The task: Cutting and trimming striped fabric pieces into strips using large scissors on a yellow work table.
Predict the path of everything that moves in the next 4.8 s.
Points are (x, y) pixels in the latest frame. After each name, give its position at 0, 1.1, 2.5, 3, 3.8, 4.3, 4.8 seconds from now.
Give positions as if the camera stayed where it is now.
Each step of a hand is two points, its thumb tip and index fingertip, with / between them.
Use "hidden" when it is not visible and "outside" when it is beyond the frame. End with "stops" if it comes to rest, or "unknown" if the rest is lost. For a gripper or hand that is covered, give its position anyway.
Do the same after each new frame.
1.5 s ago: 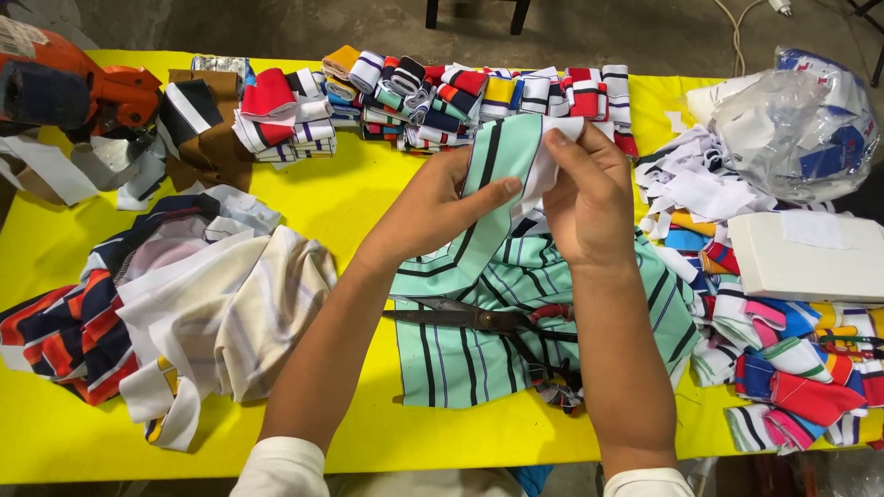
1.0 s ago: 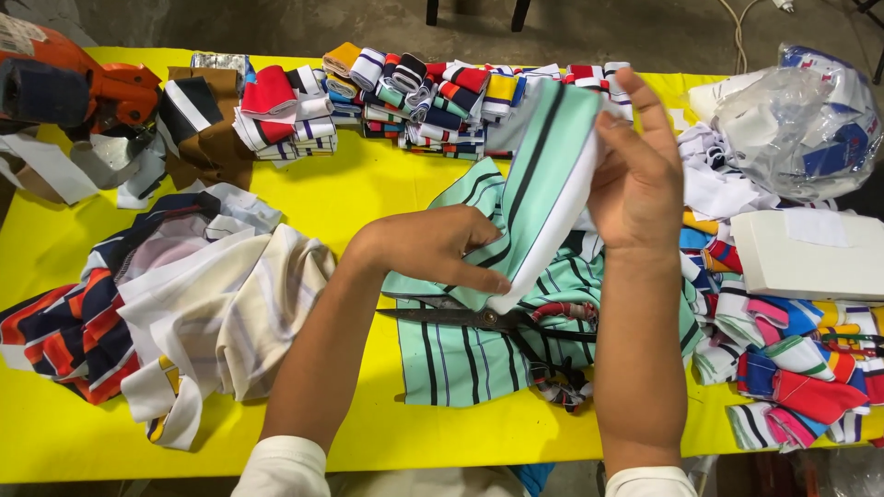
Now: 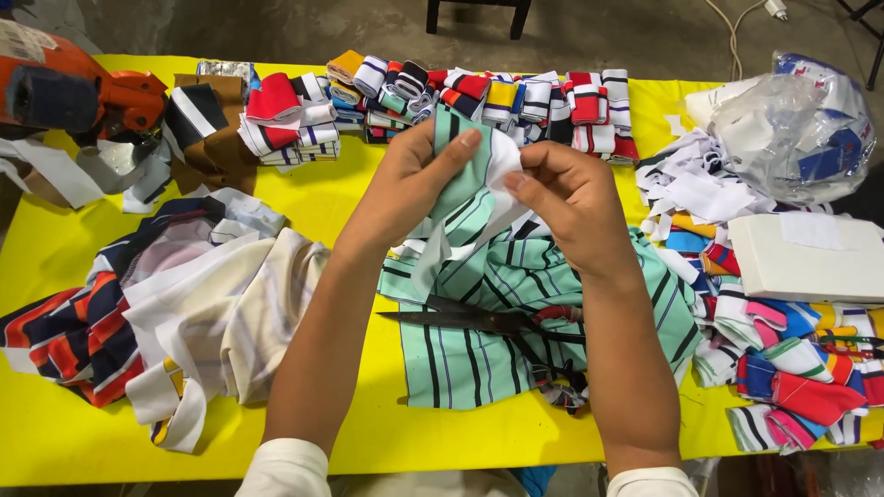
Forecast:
mint striped fabric strip with white edge: (470, 186) (425, 178) (408, 171) (402, 149) (400, 139) (422, 144) (423, 148)
large scissors with cloth-wrapped handles: (493, 323) (498, 319) (539, 237) (467, 252) (465, 258) (475, 248) (473, 240)
left hand: (472, 141)/(480, 144) (446, 114)/(436, 123) (415, 102)/(411, 92) (401, 100)/(393, 86) (418, 136)/(388, 77) (446, 157)/(432, 106) (450, 158)/(419, 94)
right hand: (502, 178)/(494, 174) (585, 385)/(533, 307) (548, 258)/(510, 262) (486, 337)/(449, 281) (486, 348)/(446, 284) (474, 337)/(457, 281) (469, 320)/(460, 268)

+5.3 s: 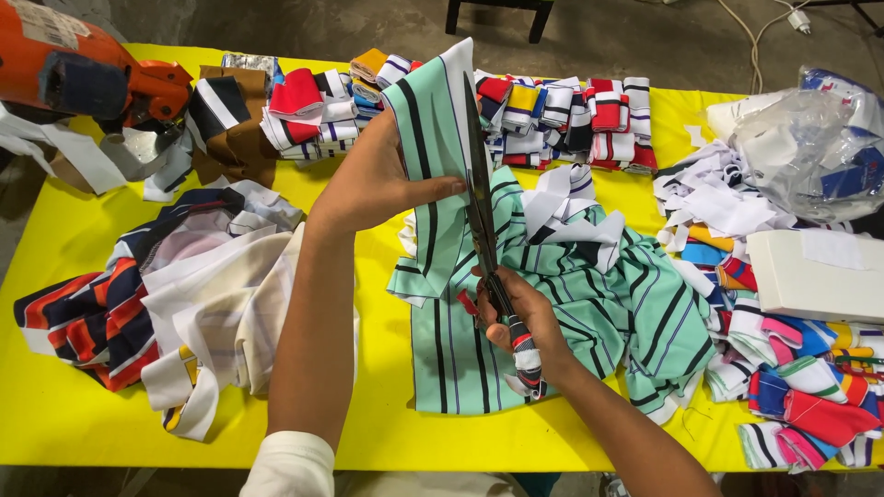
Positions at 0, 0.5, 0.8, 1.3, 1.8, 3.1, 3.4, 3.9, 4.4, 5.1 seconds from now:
right hand: (480, 325)/(474, 271) (474, 329)/(475, 279) (476, 329)/(476, 279) (472, 322)/(474, 276) (470, 322)/(473, 284) (475, 327)/(481, 284) (472, 328)/(484, 282) (473, 326)/(480, 288) stops

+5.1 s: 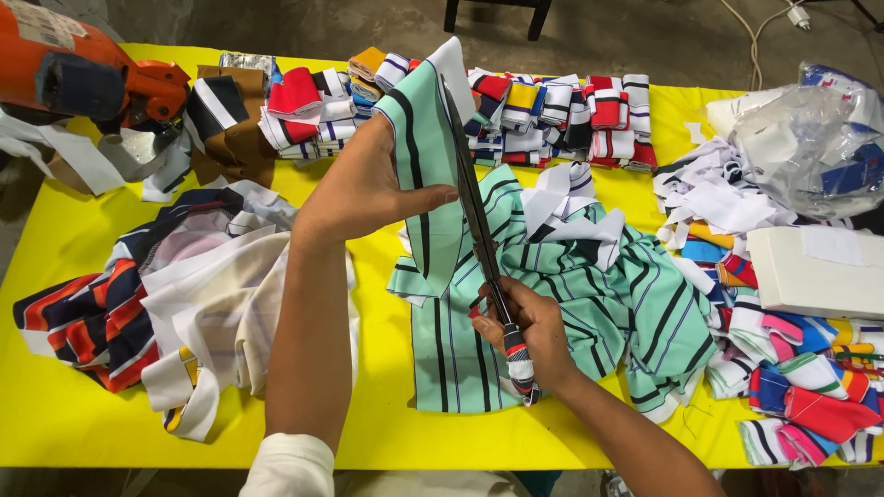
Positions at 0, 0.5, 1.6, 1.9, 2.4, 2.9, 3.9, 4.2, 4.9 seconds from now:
mint striped fabric strip with white edge: (428, 155) (399, 144) (480, 190) (493, 207) (499, 210) (501, 196) (490, 195) (477, 200) (460, 194)
large scissors with cloth-wrapped handles: (483, 248) (539, 298) (479, 315) stops
left hand: (459, 195)/(439, 113) (419, 149)/(389, 101) (518, 236)/(505, 164) (490, 240)/(492, 187) (456, 232)/(466, 236) (498, 155)/(518, 118) (509, 156)/(501, 162) (518, 154)/(490, 169) (470, 128)/(467, 148)
right hand: (475, 317)/(477, 292) (557, 380)/(562, 303) (495, 197)/(483, 182) (523, 185)/(518, 195) (598, 148)/(585, 166) (536, 168)/(520, 190) (523, 168)/(509, 140) (514, 170)/(497, 153) (511, 277)/(510, 274)

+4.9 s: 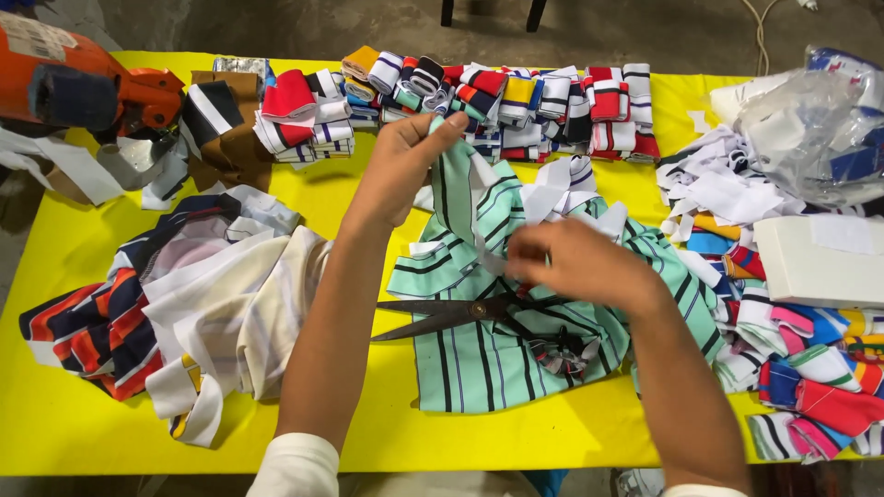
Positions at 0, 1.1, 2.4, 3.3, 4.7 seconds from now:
mint striped fabric strip with white edge: (456, 191) (430, 189) (434, 173) (442, 150) (392, 138)
large scissors with cloth-wrapped handles: (481, 309) (481, 313) (546, 201) (530, 174) (472, 249)
left hand: (463, 123)/(462, 143) (420, 107)/(419, 104) (414, 101)/(422, 105) (415, 78)/(425, 87) (369, 65)/(364, 70)
right hand: (510, 273)/(509, 270) (566, 336)/(536, 308) (582, 301)/(508, 273) (524, 245)/(502, 235) (492, 328)/(476, 309)

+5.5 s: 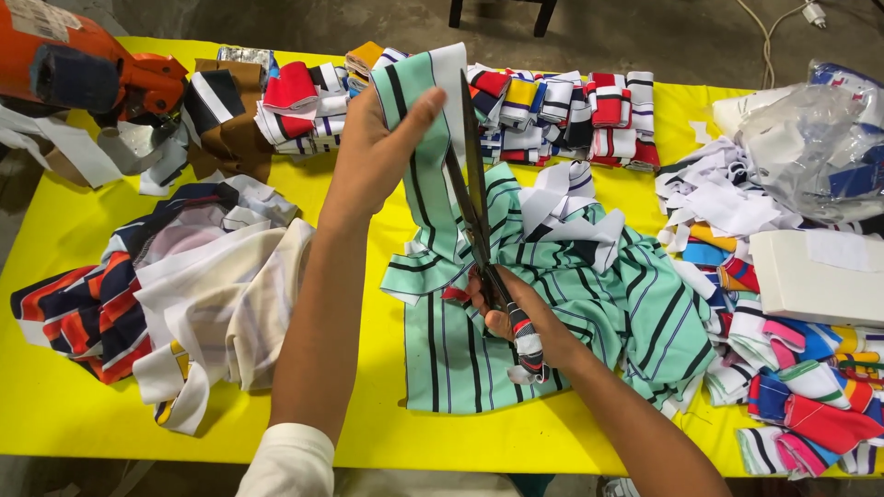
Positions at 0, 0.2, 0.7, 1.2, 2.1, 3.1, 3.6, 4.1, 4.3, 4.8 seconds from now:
large scissors with cloth-wrapped handles: (479, 235) (476, 231) (463, 210) stops
left hand: (440, 95)/(436, 103) (427, 84)/(432, 93) (444, 96)/(430, 94) (424, 88)/(420, 101) (409, 76)/(417, 74) (410, 74)/(420, 81) (418, 80)/(429, 93) (418, 78)/(429, 84) (416, 78)/(426, 75) (418, 77)/(429, 84)
right hand: (489, 316)/(468, 291) (476, 309)/(466, 293) (472, 295)/(463, 289) (470, 293)/(455, 273) (452, 289)/(466, 293) (446, 289)/(467, 296) (450, 294)/(457, 291) (452, 288)/(462, 294) stops

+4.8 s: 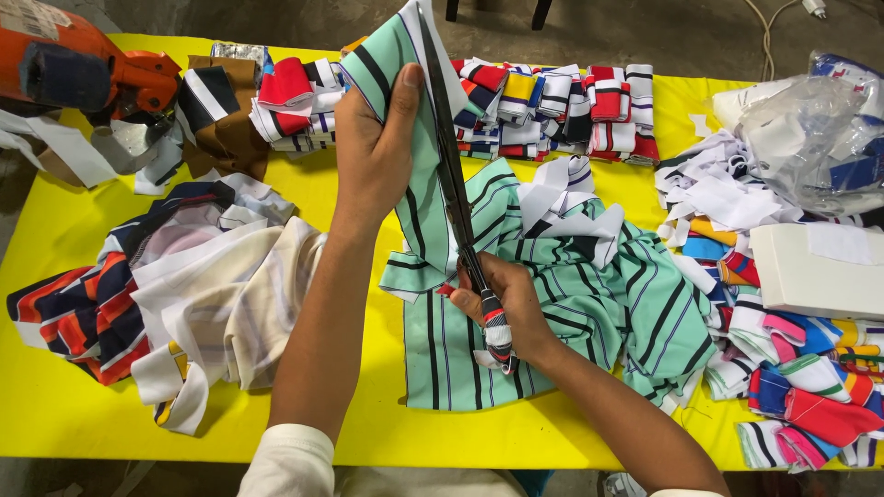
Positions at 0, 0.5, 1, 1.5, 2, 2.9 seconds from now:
mint striped fabric strip with white edge: (424, 138) (426, 137) (426, 139) (422, 139) (421, 140) (454, 200)
large scissors with cloth-wrapped handles: (459, 215) (460, 217) (461, 219) (461, 219) (462, 217) (471, 322)
left hand: (415, 76)/(427, 82) (420, 78)/(424, 75) (418, 79)/(423, 69) (413, 79)/(418, 65) (413, 79)/(418, 69) (479, 166)/(493, 177)
right hand: (453, 289)/(464, 293) (452, 292)/(470, 298) (449, 289)/(470, 300) (448, 288)/(472, 300) (448, 286)/(475, 300) (512, 301)/(539, 216)

